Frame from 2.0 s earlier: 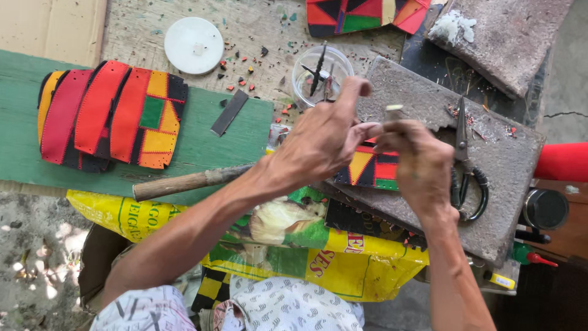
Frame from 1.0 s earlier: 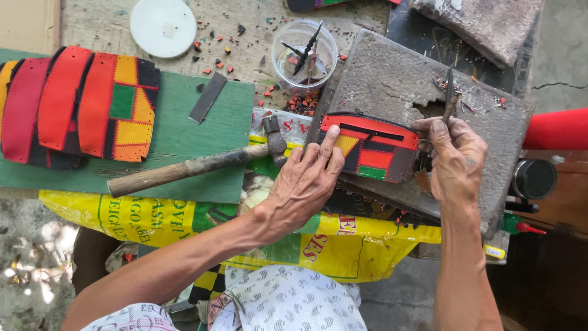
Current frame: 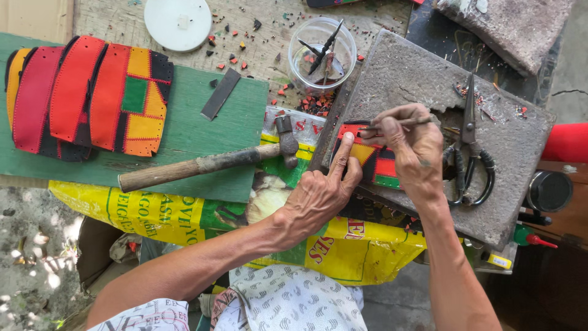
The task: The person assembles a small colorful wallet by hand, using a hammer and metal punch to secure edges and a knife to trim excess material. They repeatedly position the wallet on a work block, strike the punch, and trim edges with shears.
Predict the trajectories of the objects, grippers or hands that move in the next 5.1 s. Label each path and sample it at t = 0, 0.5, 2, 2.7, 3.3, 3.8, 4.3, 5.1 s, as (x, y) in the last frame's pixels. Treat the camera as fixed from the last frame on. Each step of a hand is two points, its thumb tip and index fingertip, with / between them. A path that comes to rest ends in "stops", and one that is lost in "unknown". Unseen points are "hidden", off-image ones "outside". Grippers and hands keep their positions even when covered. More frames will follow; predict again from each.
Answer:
patchwork wallet with orange front and crimson back: (379, 156) (370, 156) (380, 161) (380, 161) (380, 161) (380, 161) (380, 161) (384, 170)
slim metal punch: (402, 123) (383, 121) (383, 122) (381, 115) (381, 118) (381, 113) (379, 110) hidden
wooden-handled ball-peen hammer: (211, 164) (211, 164) (235, 158) (366, 120) hidden hidden (248, 154) (247, 168)
left hand: (338, 176)/(346, 159) (337, 175)/(345, 156) (273, 157)/(256, 150) (374, 119)/(346, 109) (438, 109)/(408, 86) (430, 64)/(429, 62) (284, 145)/(266, 138) (364, 177)/(356, 129)
right hand: (385, 119)/(384, 119) (371, 117)/(371, 119) (366, 117)/(371, 123) (365, 117)/(372, 122) (367, 114)/(369, 115) (365, 112)/(372, 117) (365, 113)/(372, 114) (393, 116)/(386, 113)

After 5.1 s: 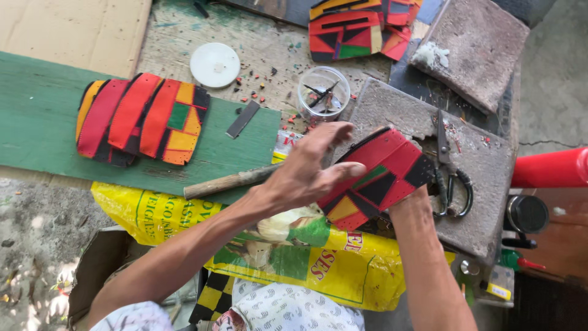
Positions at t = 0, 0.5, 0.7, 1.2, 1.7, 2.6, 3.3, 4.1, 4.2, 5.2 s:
patchwork wallet with orange front and crimson back: (375, 178) (357, 191) (329, 195) (188, 148) (166, 126) (153, 117) stops
orange patchwork wallet with cream corner: (345, 36) (345, 36) (345, 36) (345, 36) (345, 36) (378, 36) (368, 119) (353, 120) (351, 118) (348, 142)
slim metal punch: hidden hidden hidden hidden (402, 146) (349, 103) (325, 76) stops
left hand: (355, 170)/(347, 133) (353, 155)/(349, 168) (339, 161)/(332, 178) (207, 107)/(235, 112) (180, 126)/(145, 93) (352, 28)/(357, 11) (323, 89)/(331, 95) (320, 114)/(327, 93) (320, 113)/(325, 91) (307, 156)/(320, 118)
right hand: (378, 133)/(373, 132) (353, 187)/(365, 168) (373, 201)/(356, 190) (328, 240)/(328, 254) (400, 162)/(405, 143) (359, 109)/(363, 91) (412, 119)/(403, 108) (402, 121)/(399, 104) (407, 119)/(402, 100) (379, 156)/(378, 143)

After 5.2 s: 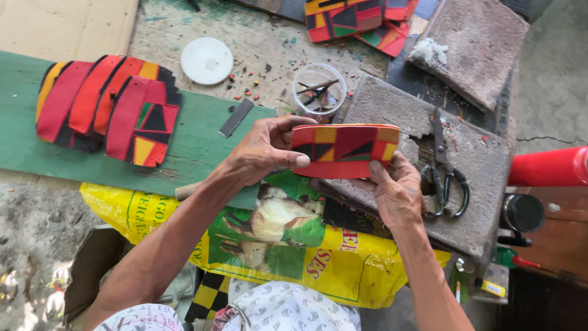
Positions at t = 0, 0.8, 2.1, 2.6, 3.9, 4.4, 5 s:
orange patchwork wallet with cream corner: (345, 152) (319, 174) (333, 186) (334, 182) (337, 206) stops
large black-handled shears: (442, 165) (442, 165) (442, 165) (442, 165) (363, 226) (358, 231) (359, 237)
left hand: (304, 165)/(316, 126) (331, 158)/(336, 147) (336, 156)/(342, 155) (339, 162)/(345, 155) (349, 189)/(356, 182) (348, 188)/(355, 180) (350, 195)/(354, 188)
right hand: (375, 164)/(373, 149) (360, 176)/(357, 170) (371, 182)/(359, 175) (399, 182)/(410, 183) (343, 278)/(340, 272) (343, 276)/(340, 277) (343, 279)/(342, 282)

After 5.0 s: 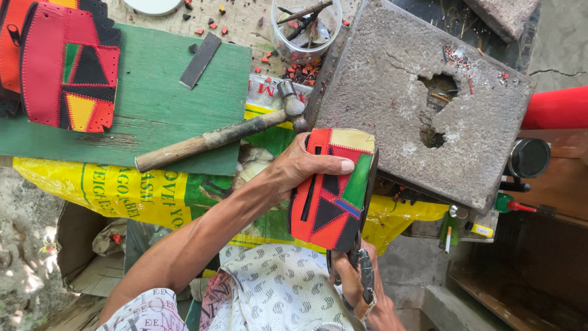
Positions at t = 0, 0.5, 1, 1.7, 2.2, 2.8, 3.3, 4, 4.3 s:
orange patchwork wallet with cream corner: (332, 188) (332, 190) (332, 192) (331, 199) (329, 200) (330, 206) (328, 207) (323, 212) (316, 182)
large black-handled shears: (360, 234) (359, 235) (360, 236) (361, 231) (360, 230) (365, 223) (364, 224) (404, 217) (407, 169)
left hand: (348, 166)/(352, 154) (348, 167)/(350, 155) (348, 169)/(350, 158) (349, 178)/(352, 167) (347, 178)/(348, 170) (348, 183)/(351, 173) (347, 183)/(350, 174) (345, 202)/(354, 187) (346, 193)/(355, 167)
right hand: (336, 253)/(334, 252) (337, 250)/(336, 252) (335, 250)/(336, 249) (335, 245)/(336, 244) (337, 246)/(336, 247) (344, 238)/(346, 243) (346, 241)/(344, 242) (372, 228)/(366, 236) (377, 198)/(383, 193)

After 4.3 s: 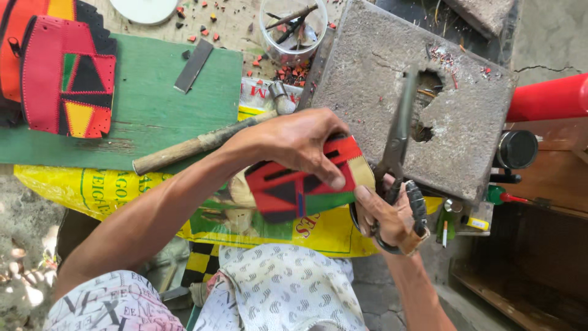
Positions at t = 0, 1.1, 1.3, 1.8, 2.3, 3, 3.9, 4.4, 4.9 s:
orange patchwork wallet with cream corner: (308, 181) (346, 139) (342, 134) (328, 106) (332, 111) stops
large black-handled shears: (393, 164) (425, 136) (436, 131) (382, 190) (369, 188) stops
left hand: (336, 190)/(344, 164) (342, 147)/(374, 148) (341, 139)/(379, 144) (342, 126)/(348, 125) (347, 130)/(358, 127) stops
right hand: (368, 194)/(374, 189) (398, 161)/(388, 159) (390, 150)/(394, 154) (360, 219)/(352, 214) (345, 215)/(342, 210) (345, 210)/(342, 216) (349, 218)/(347, 222) stops

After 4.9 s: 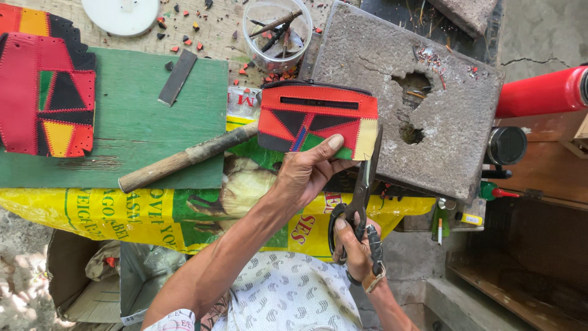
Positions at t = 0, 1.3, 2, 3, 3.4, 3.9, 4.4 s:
orange patchwork wallet with cream corner: (318, 120) (356, 117) (358, 113) (361, 107) stops
large black-handled shears: (361, 199) (456, 136) (445, 125) stops
flat dark knife blade: (177, 77) (177, 77) (177, 77) (194, 61) (263, 77) (310, 82) (308, 80)
left hand: (334, 140)/(344, 135) (363, 213)/(371, 207) (304, 112)/(304, 89) (208, 90)/(202, 84) (279, 92)/(276, 83) (312, 98)/(313, 86) (311, 100)/(314, 88)
right hand: (340, 223)/(337, 227) (439, 150)/(475, 148) (397, 117)/(397, 105) (374, 135)/(406, 103) (346, 133)/(350, 115) (332, 143)/(320, 121) (332, 143)/(321, 122)

